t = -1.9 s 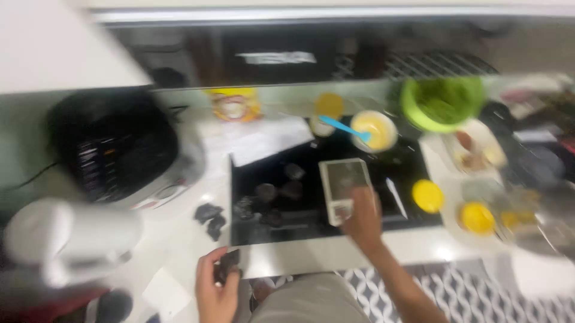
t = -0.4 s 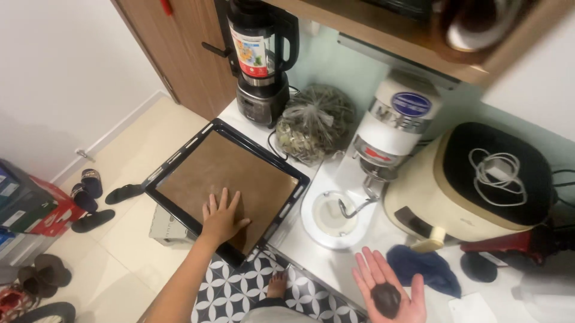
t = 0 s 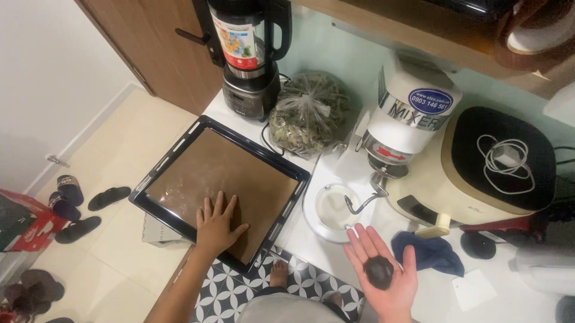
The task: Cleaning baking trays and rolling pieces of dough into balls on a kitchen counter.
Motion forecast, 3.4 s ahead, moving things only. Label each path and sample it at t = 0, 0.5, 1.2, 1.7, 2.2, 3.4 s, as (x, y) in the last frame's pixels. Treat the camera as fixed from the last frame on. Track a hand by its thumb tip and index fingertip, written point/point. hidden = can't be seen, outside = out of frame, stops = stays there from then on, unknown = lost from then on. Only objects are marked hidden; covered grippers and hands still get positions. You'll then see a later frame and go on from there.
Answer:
dark dough ball: (379, 272) (399, 285) hidden hidden hidden (380, 282)
left hand: (247, 226)/(234, 196) (252, 228)/(236, 195) outside outside outside (385, 275)/(386, 273)
right hand: (413, 246)/(367, 228) (432, 258)/(387, 239) (528, 321)/(448, 274) outside/(504, 291) (539, 303)/(440, 250) (418, 231)/(402, 216)

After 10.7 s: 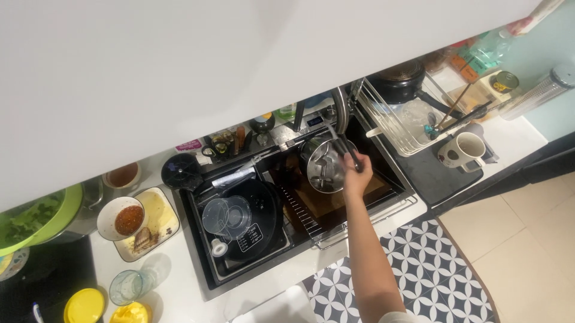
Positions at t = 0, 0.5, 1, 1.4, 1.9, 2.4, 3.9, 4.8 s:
pull-out faucet sprayer: (349, 153) (338, 154) (344, 139) hidden hidden hidden hidden hidden
right hand: (347, 155)/(352, 156) (331, 149)/(340, 145) (285, 142)/(284, 143) (220, 201)/(213, 205) outside unknown

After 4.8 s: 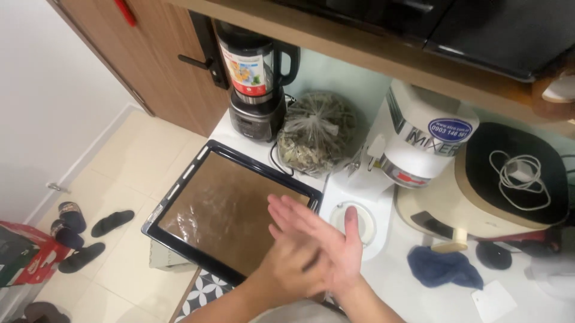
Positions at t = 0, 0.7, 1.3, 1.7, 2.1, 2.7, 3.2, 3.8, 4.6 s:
dark dough ball: (312, 262) (344, 250) (365, 243) (349, 239) (341, 246) (328, 257) hidden hidden hidden
left hand: (328, 273)/(326, 258) (338, 257)/(333, 247) (263, 253)/(252, 222) (285, 237)/(272, 214) (340, 259)/(340, 242) (347, 278)/(345, 262) (343, 281)/(345, 274) (341, 288)/(338, 278) (343, 297)/(345, 289)
right hand: (355, 206)/(279, 202) (347, 210)/(279, 214) (390, 209)/(340, 203) (374, 202)/(322, 199) (336, 207)/(274, 217) (356, 213)/(283, 218) (364, 210)/(285, 216) (357, 213)/(278, 224) (356, 214)/(277, 224)

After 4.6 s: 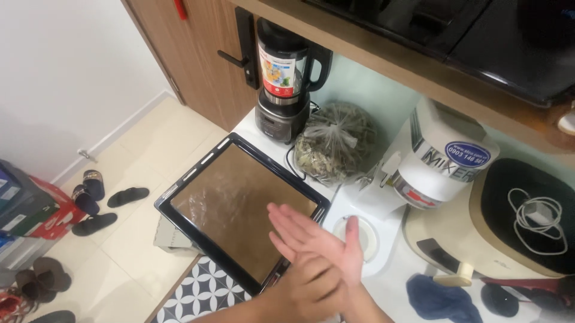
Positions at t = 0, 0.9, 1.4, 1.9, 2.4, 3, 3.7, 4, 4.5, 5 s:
dark dough ball: hidden hidden hidden (308, 244) (287, 243) (235, 166) stops
left hand: (331, 292)/(333, 284) (329, 282)/(328, 273) (324, 276)/(325, 266) (320, 265)/(308, 221) (295, 258)/(297, 225) (238, 173)/(239, 159) (242, 189)/(241, 187) (302, 269)/(307, 268) outside outside
right hand: (357, 213)/(280, 209) (347, 212)/(270, 210) (341, 210)/(266, 211) (338, 196)/(276, 195) (306, 202)/(267, 215) (270, 246)/(279, 218) (278, 249)/(287, 228) (325, 292)/(335, 277) outside outside

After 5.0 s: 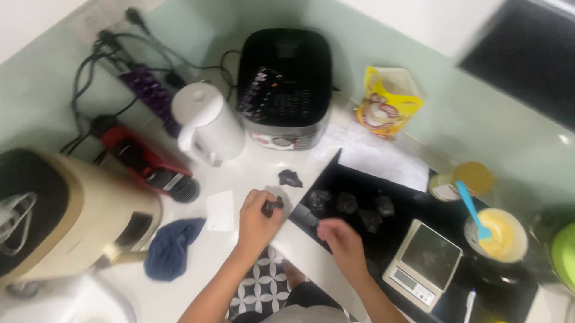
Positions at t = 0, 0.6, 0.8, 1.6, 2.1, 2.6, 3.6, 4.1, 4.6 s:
dark dough ball: (271, 207) (201, 289) hidden hidden hidden hidden hidden hidden hidden
left hand: (277, 210)/(274, 203) (204, 317)/(186, 295) outside outside outside outside outside outside outside
right hand: (324, 229)/(319, 224) (151, 271)/outside outside outside outside outside outside outside outside

